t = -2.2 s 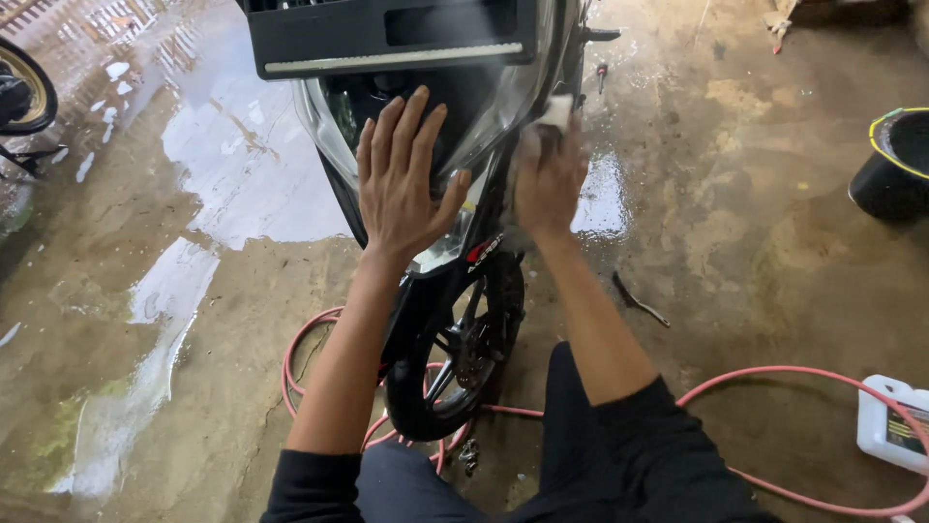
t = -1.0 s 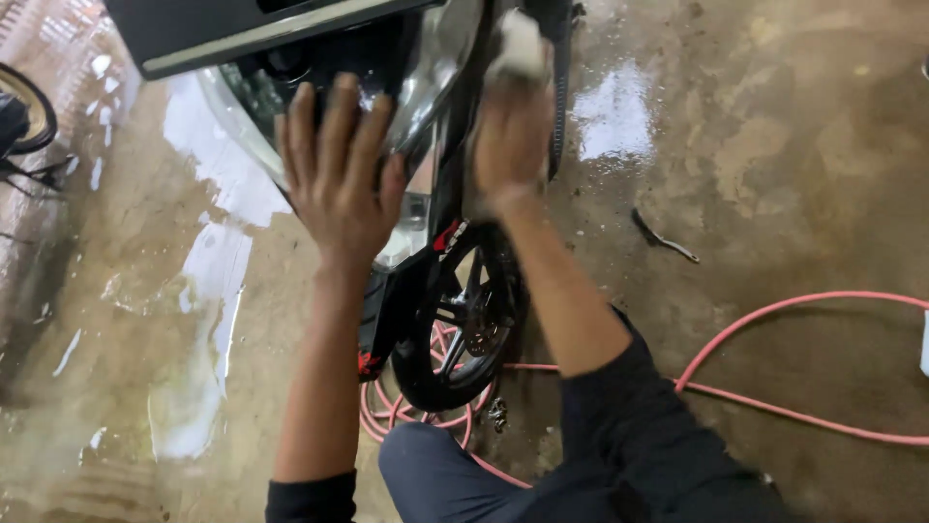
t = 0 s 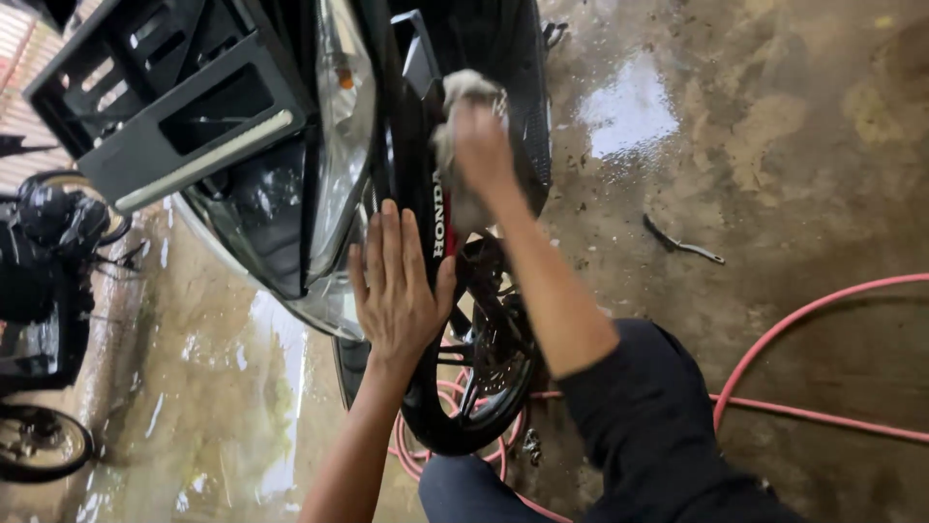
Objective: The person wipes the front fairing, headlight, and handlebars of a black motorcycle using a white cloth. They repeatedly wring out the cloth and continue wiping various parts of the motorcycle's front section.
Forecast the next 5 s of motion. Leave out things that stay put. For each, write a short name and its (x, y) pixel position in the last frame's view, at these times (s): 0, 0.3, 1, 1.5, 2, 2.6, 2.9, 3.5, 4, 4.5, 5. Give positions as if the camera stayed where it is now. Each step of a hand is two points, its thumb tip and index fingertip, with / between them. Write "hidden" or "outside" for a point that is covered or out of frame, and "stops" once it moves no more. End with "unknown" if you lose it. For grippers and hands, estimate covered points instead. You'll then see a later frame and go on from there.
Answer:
white wiping cloth: (462, 123) (477, 85) (507, 70) (500, 213) (502, 118) (451, 211) (467, 121) (439, 240) (414, 153) (344, 247) (253, 257)
left hand: (451, 260)/(408, 213) (452, 255)/(410, 213) (446, 253)/(407, 214) (440, 260)/(403, 216) (436, 261)/(403, 212) (438, 323)/(390, 250) (415, 299)/(406, 261) (342, 326)/(256, 278) (319, 330)/(238, 301) (325, 379)/(289, 363) (299, 419)/(264, 405)
right hand: (465, 121)/(462, 108) (470, 111)/(465, 88) (504, 73)/(504, 79) (514, 193)/(502, 195) (471, 80)/(468, 74) (427, 239)/(431, 206) (435, 74)/(423, 51) (407, 226)/(394, 183) (390, 79)/(398, 20) (330, 277)/(327, 236) (238, 307)/(189, 253)

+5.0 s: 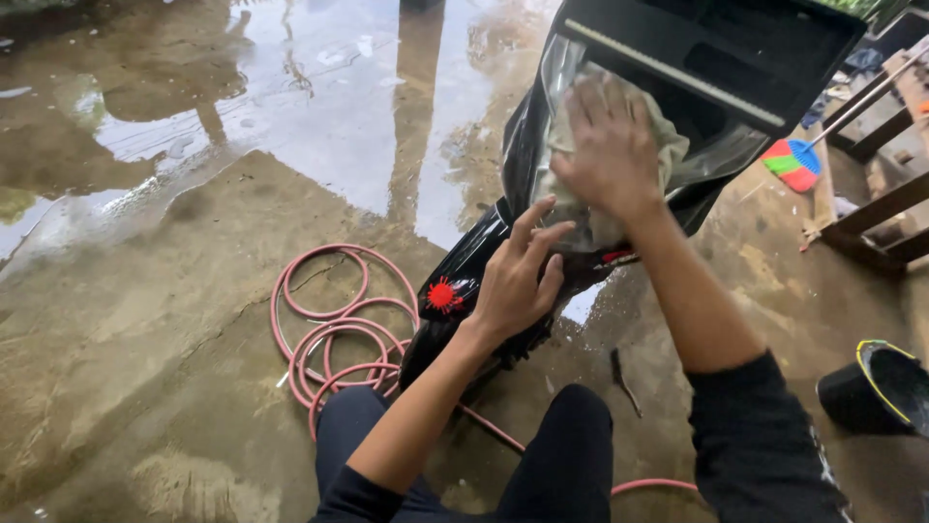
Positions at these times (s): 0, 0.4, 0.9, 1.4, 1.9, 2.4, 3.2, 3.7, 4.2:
white wiping cloth: (617, 145) (653, 217) (649, 250) (591, 218) (631, 255) (564, 261) (538, 209) (502, 223) (539, 204)
left hand: (557, 259)/(569, 230) (587, 248)/(594, 207) (657, 295)/(641, 261) (535, 189)/(530, 186) (646, 227)/(651, 163) (512, 214)/(499, 215) (495, 193)/(485, 181) (477, 210)/(472, 128) (569, 118)/(553, 125)
right hand: (551, 154)/(565, 95) (580, 177)/(591, 130) (689, 223)/(662, 225) (637, 219)/(648, 203) (624, 195)/(635, 185) (665, 204)/(660, 198) (589, 216)/(575, 194) (582, 218)/(576, 190) (568, 146)/(571, 131)

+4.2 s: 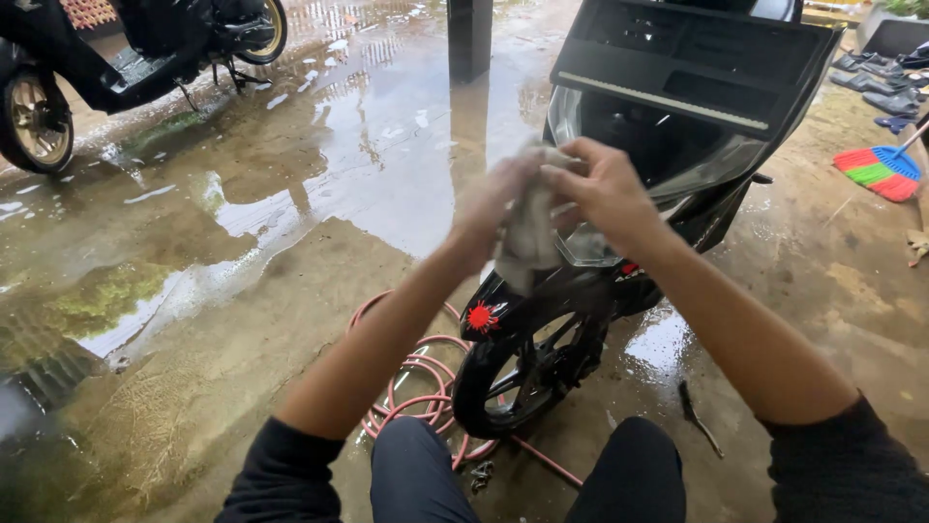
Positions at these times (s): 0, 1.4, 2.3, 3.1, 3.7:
white wiping cloth: (530, 218) (317, 479) (272, 416) (286, 427) (271, 438)
left hand: (539, 145)/(539, 154) (312, 435)/(325, 436) (259, 405)/(279, 407) (258, 416)/(283, 443) (261, 431)/(301, 429)
right hand: (542, 167)/(548, 156) (325, 462)/(300, 446) (285, 407)/(282, 403) (272, 409)/(276, 411) (304, 436)/(262, 403)

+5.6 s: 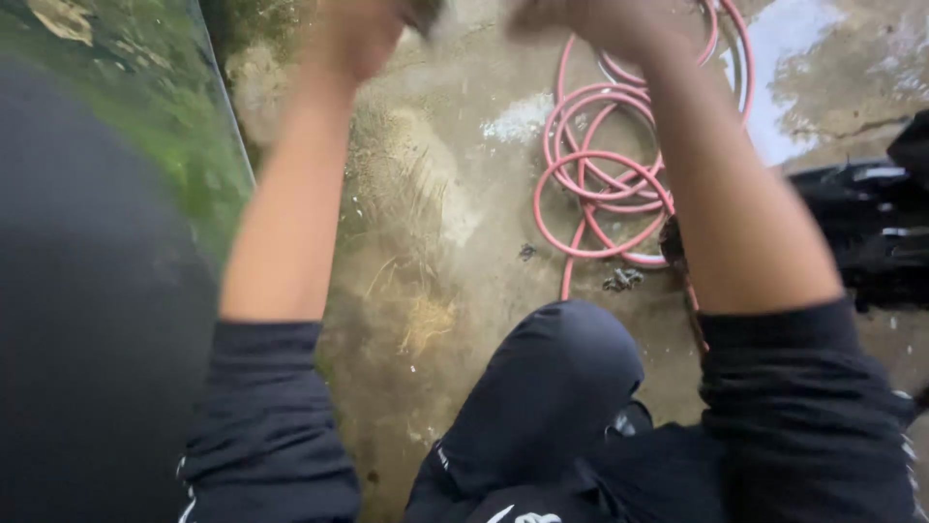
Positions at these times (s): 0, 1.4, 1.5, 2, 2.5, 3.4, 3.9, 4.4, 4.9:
white wiping cloth: (422, 15) outside (744, 1) outside hidden hidden hidden hidden hidden
left hand: outside/(434, 34) outside outside outside unknown
right hand: (578, 40)/(583, 59) outside outside outside unknown

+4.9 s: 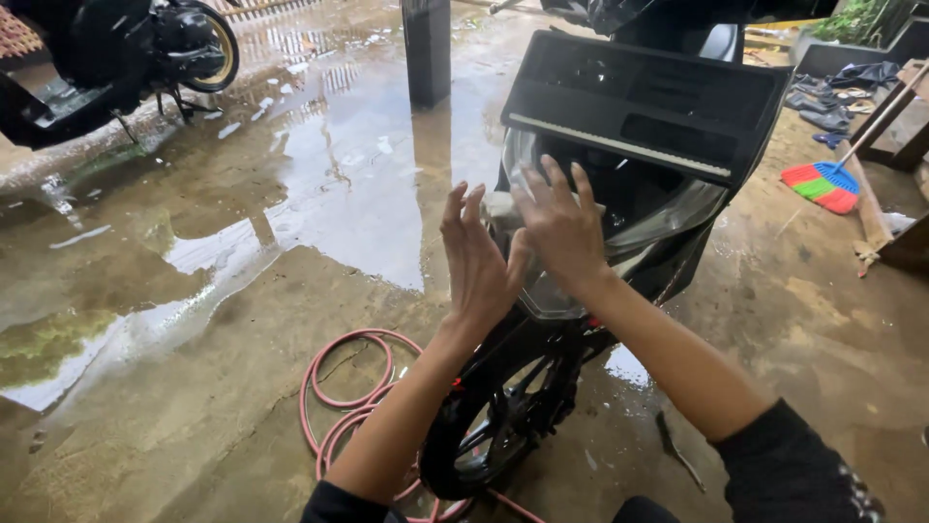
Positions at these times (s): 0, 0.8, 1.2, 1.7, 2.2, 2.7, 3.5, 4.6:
white wiping cloth: (508, 208) (659, 107) (664, 210) (789, 250) (712, 221) (667, 289) (642, 264) (561, 114)
left hand: (518, 232)/(483, 191) (554, 256)/(556, 224) (596, 239)/(584, 201) (619, 286)/(622, 262) (607, 299)/(614, 272) (602, 288)/(615, 258) (635, 267)/(614, 190) (571, 279)/(557, 237)
right hand: (526, 199)/(518, 180) (676, 113)/(650, 79) (638, 239)/(626, 220) (816, 229)/(806, 223) (711, 236)/(726, 212) (654, 318)/(660, 298) (586, 275)/(612, 250) (538, 141)/(521, 117)

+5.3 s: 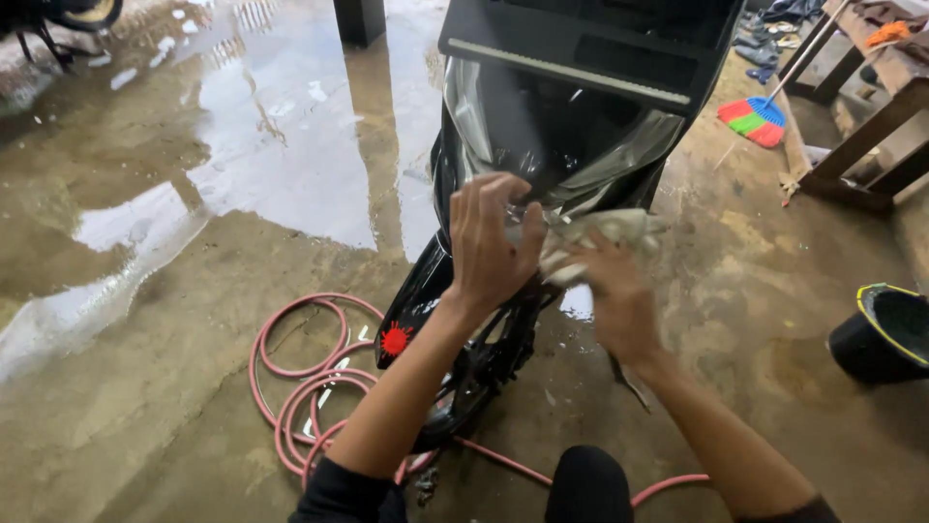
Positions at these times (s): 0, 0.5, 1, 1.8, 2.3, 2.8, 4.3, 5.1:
white wiping cloth: (602, 240) outside outside outside outside outside outside outside
left hand: (535, 203)/(525, 190) outside (661, 218)/(634, 222) outside outside outside outside outside
right hand: (584, 260)/(573, 250) outside outside outside outside outside outside outside

